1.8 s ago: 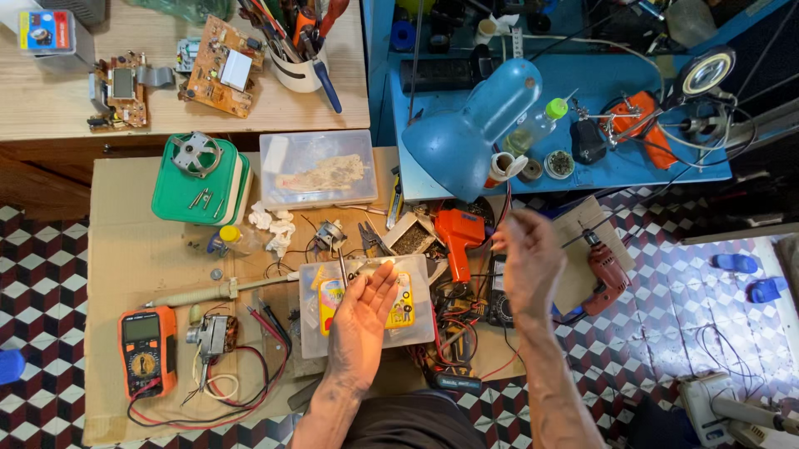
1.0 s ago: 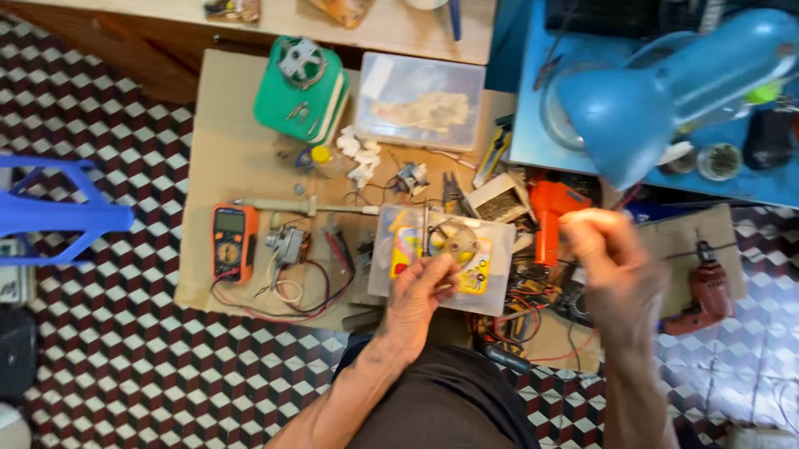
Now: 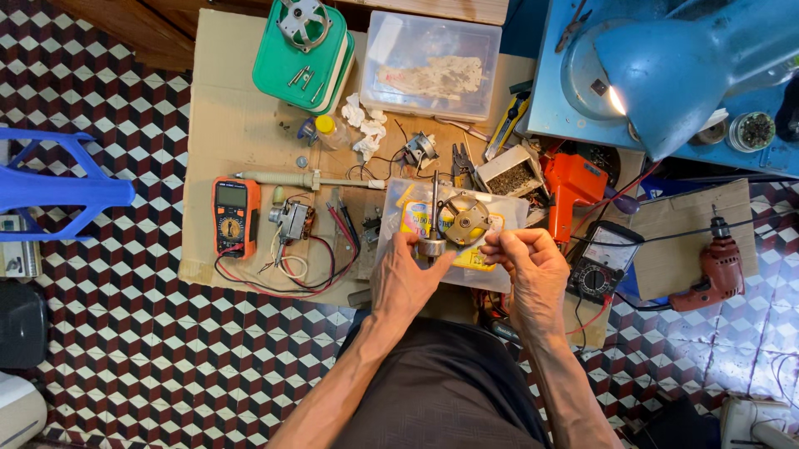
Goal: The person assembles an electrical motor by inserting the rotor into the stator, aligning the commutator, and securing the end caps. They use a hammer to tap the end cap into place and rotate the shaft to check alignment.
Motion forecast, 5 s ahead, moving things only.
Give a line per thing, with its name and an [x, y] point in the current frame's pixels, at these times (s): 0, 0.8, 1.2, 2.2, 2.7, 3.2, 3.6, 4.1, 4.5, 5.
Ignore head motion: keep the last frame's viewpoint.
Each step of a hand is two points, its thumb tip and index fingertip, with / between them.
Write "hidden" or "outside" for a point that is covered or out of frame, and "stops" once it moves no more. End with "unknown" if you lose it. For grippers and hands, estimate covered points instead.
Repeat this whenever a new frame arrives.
metal rotor with shaft: [432, 244] [420, 298] [423, 289] [448, 296] [460, 309] [466, 309] [468, 309] [476, 311] [483, 315] [466, 358]
left hand: [450, 257]/[413, 238] [433, 284]/[411, 255] [430, 273]/[421, 248] [453, 272]/[454, 263] [476, 294]/[461, 256] [485, 294]/[465, 254] [482, 293]/[461, 253] [491, 294]/[465, 256] [480, 288]/[471, 240] [460, 303]/[458, 256]
right hand: [510, 235]/[506, 235] [506, 233]/[499, 216] [522, 236]/[517, 226] [515, 246]/[510, 240] [541, 241]/[518, 241] [505, 256]/[489, 253] [508, 273]/[505, 255] [503, 275]/[498, 258] [515, 278]/[501, 259] [461, 316]/[495, 280]

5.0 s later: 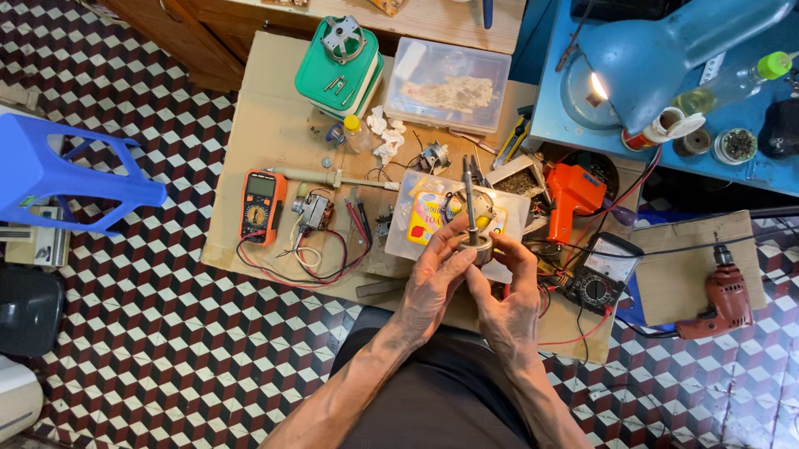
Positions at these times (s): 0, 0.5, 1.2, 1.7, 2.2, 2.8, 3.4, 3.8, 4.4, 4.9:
metal rotor with shaft: [474, 246] [466, 263] [431, 274] [496, 313] [434, 246] [412, 272] [402, 256] [394, 227] [405, 215] [415, 200]
motor stator with copper windings: [315, 210] [315, 210] [315, 210] [315, 210] [315, 210] [310, 206] [318, 192] [354, 201] [386, 203] [409, 199]
left hand: [468, 255]/[467, 221] [442, 243]/[454, 239] [411, 255]/[425, 253] [445, 217]/[447, 226] [295, 204]/[285, 205] [330, 222]/[293, 194] [300, 196]/[324, 186] [337, 209]/[356, 182] [376, 212]/[382, 180] [393, 202]/[407, 180]
right hand: [468, 273]/[499, 242] [451, 280]/[488, 255] [426, 290]/[443, 271] [502, 328]/[496, 309] [446, 253]/[441, 241] [420, 281]/[421, 269] [395, 271]/[418, 254] [382, 237]/[419, 223] [396, 230]/[422, 201] [407, 213]/[432, 184]

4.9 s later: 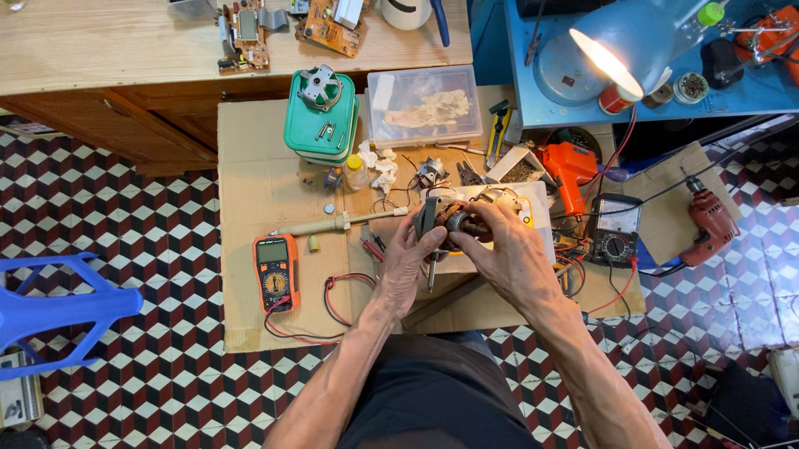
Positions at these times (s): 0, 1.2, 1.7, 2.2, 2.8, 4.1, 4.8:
metal rotor with shaft: [459, 224] [449, 224] [464, 178] [479, 164] [488, 160] stops
motor stator with copper windings: [447, 226] [446, 226] [455, 188] [465, 180] [470, 177] stops
left hand: [437, 234]/[428, 208] [422, 221]/[439, 223] [443, 176]/[449, 181] [464, 154]/[468, 169] [474, 151]/[477, 167] stops
right hand: [458, 240]/[470, 205] [498, 213]/[499, 212] [517, 193]/[514, 188] [522, 167]/[522, 154] [516, 151]/[518, 135] [511, 152]/[513, 143] [513, 151]/[516, 142]

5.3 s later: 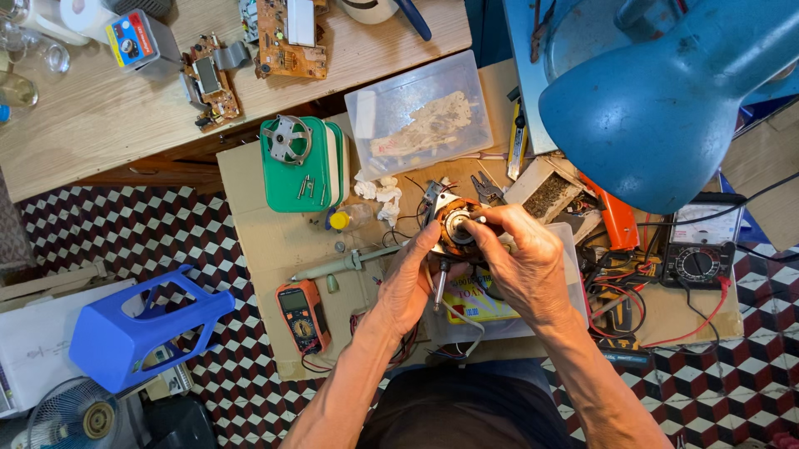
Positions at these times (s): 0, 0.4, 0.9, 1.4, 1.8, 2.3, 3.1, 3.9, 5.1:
metal rotor with shaft: [459, 226] [423, 222] [362, 273] [237, 349] [245, 356] [309, 335] [372, 340] [307, 257] [298, 255]
motor stator with copper windings: [456, 227] [423, 222] [362, 274] [237, 349] [245, 356] [311, 336] [373, 341] [304, 257] [295, 256]
left hand: [428, 228]/[453, 225] [389, 226]/[412, 219] [327, 289]/[351, 258] [199, 378]/[227, 342] [206, 382]/[239, 347] [262, 357]/[304, 319] [332, 366]/[362, 332] [256, 279]/[310, 234] [257, 269]/[299, 238]
right hand: [470, 227]/[477, 212] [562, 228]/[567, 201] [593, 356]/[590, 343] [460, 379]/[470, 363] [431, 387]/[441, 366] [509, 383]/[542, 361] [579, 354]/[585, 317] [236, 11]/outside [137, 6]/outside

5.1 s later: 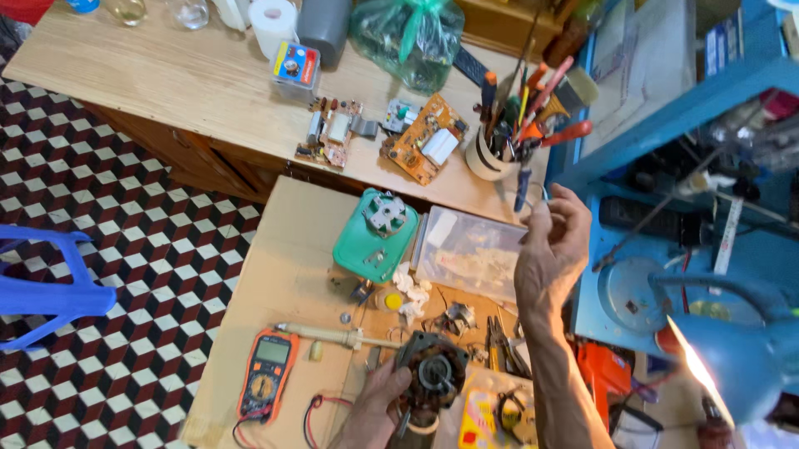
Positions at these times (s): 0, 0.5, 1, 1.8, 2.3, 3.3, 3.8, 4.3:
metal rotor with shaft: [436, 373] outside outside outside [615, 448] [594, 444] stops
motor stator with copper windings: [432, 372] outside outside outside outside [593, 447] stops
looped white wire: [546, 196] outside outside outside outside [675, 439] stops
left hand: [404, 368]/[424, 352] outside/[475, 442] outside outside [613, 443]/[589, 435] [591, 435]/[571, 434] stops
right hand: [540, 202]/[547, 204] outside outside outside outside [636, 443]/[629, 435] stops

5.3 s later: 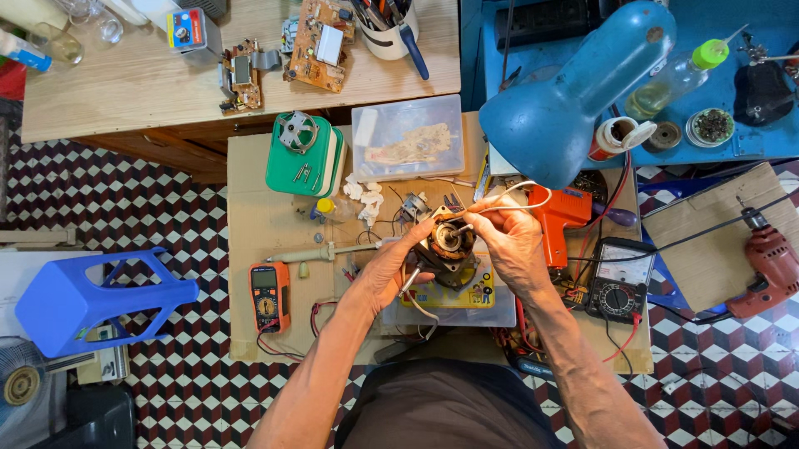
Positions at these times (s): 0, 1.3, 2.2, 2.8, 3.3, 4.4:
metal rotor with shaft: [449, 236] [446, 238] [415, 243] [272, 310] [306, 302] [335, 302]
motor stator with copper windings: [448, 238] [445, 242] [413, 245] [272, 312] [303, 302] [328, 300]
looped white wire: [513, 201] [511, 201] [555, 242] [371, 332] hidden hidden
left hand: [423, 224]/[440, 242] [421, 227]/[438, 243] [384, 238]/[405, 242] [239, 323]/[263, 313] [274, 307]/[304, 298] [300, 301]/[336, 285]
right hand: [471, 218]/[471, 213] [468, 220]/[468, 215] [513, 240]/[512, 234] [389, 346]/[401, 353] [367, 345]/[373, 335] [342, 304]/[366, 312]

